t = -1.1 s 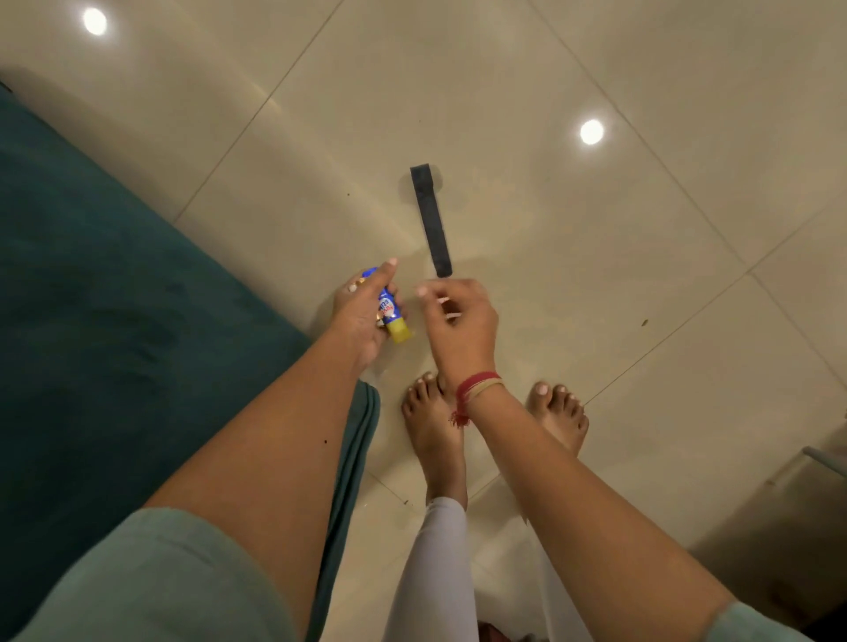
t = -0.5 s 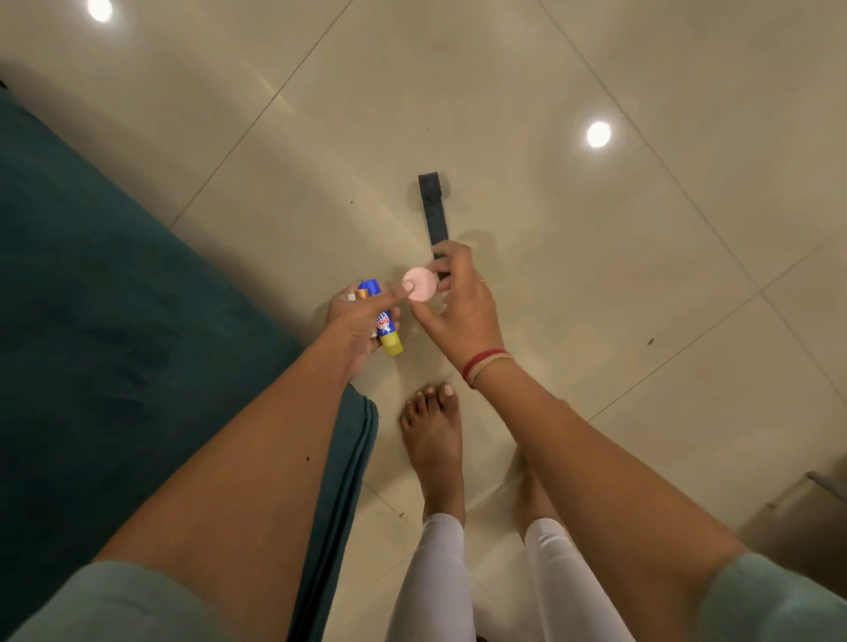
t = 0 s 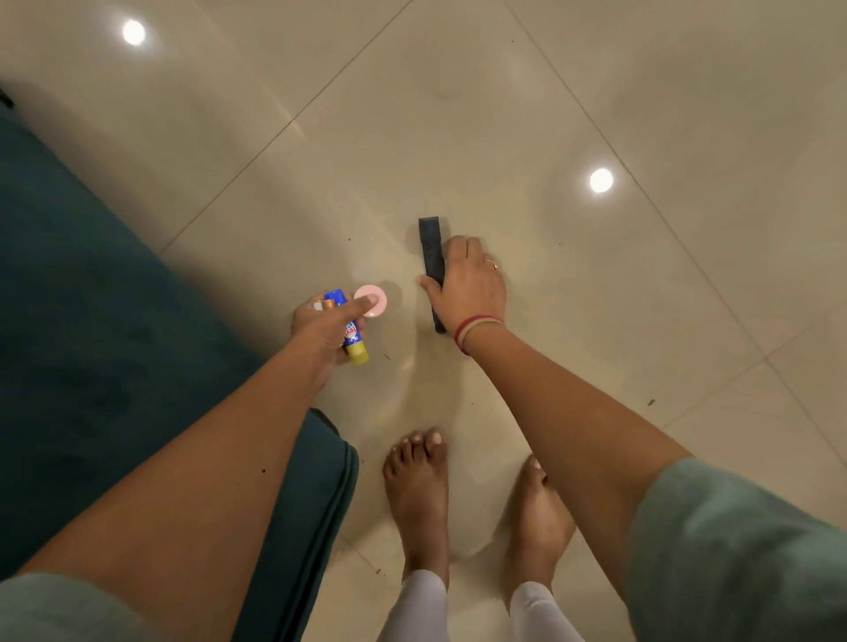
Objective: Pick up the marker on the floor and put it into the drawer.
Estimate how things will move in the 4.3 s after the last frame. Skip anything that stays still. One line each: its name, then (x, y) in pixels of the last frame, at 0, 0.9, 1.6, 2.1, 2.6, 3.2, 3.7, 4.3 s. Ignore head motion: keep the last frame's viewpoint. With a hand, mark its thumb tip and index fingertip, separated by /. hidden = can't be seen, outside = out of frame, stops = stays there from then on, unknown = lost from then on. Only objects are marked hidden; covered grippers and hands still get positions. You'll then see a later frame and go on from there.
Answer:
black strap: (434, 270) hidden hidden hidden hidden outside outside outside
small round pink container: (371, 300) hidden hidden hidden hidden outside outside outside
blue and yellow glue stick: (348, 328) hidden hidden hidden hidden outside outside outside
pair of white batteries: (320, 306) hidden hidden hidden hidden outside outside outside

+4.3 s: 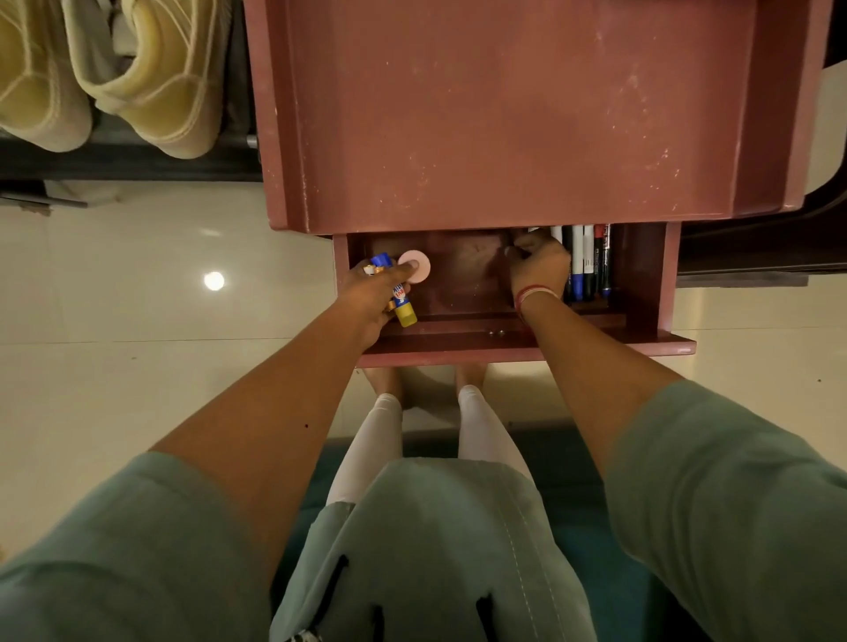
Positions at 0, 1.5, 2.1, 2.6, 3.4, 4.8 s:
small round pink container: (414, 266) (493, 242) stops
blue and yellow glue stick: (396, 290) (421, 278) (465, 252) (473, 245) stops
gold battery: hidden (412, 294) (409, 278) (425, 262) (461, 245) (461, 245)
pair of white batteries: (371, 270) (397, 274) (399, 279) (404, 271) (404, 269) (444, 252)
left hand: (415, 265)/(398, 262) (431, 268)/(426, 259) (418, 251)/(414, 252) (435, 263)/(425, 255) (409, 265)/(416, 256) (402, 247)/(402, 257)
right hand: (511, 249)/(513, 246) (437, 302)/(441, 267) (461, 267)/(471, 260) (419, 287)/(425, 276) (429, 270)/(442, 270) (455, 265)/(455, 267)

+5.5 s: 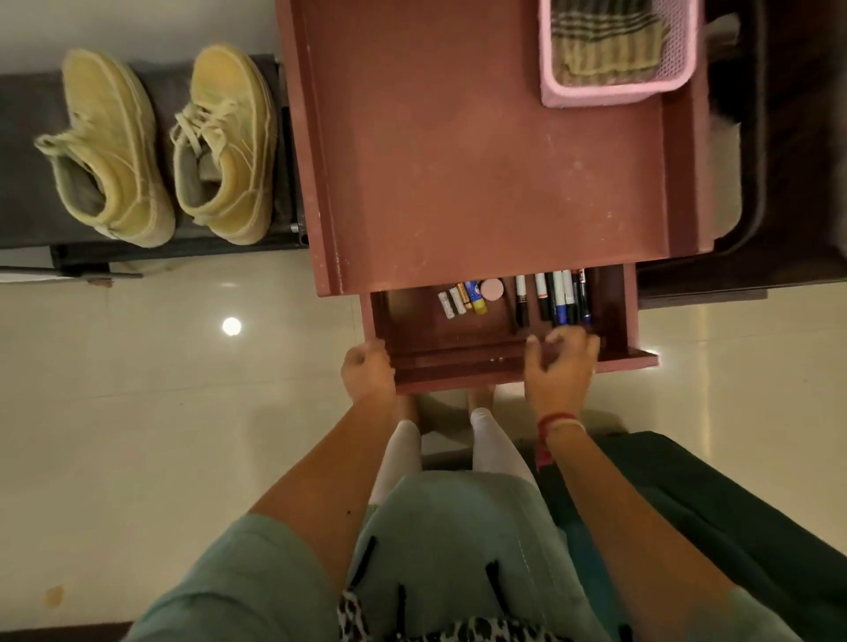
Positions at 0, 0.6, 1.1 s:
reddish-brown drawer: (503, 328) (500, 324) (483, 280)
left hand: (376, 346)/(384, 346) (333, 372)/(389, 367) (327, 311)/(383, 290)
right hand: (531, 336)/(544, 337) (616, 345)/(553, 337) (591, 285)/(542, 269)

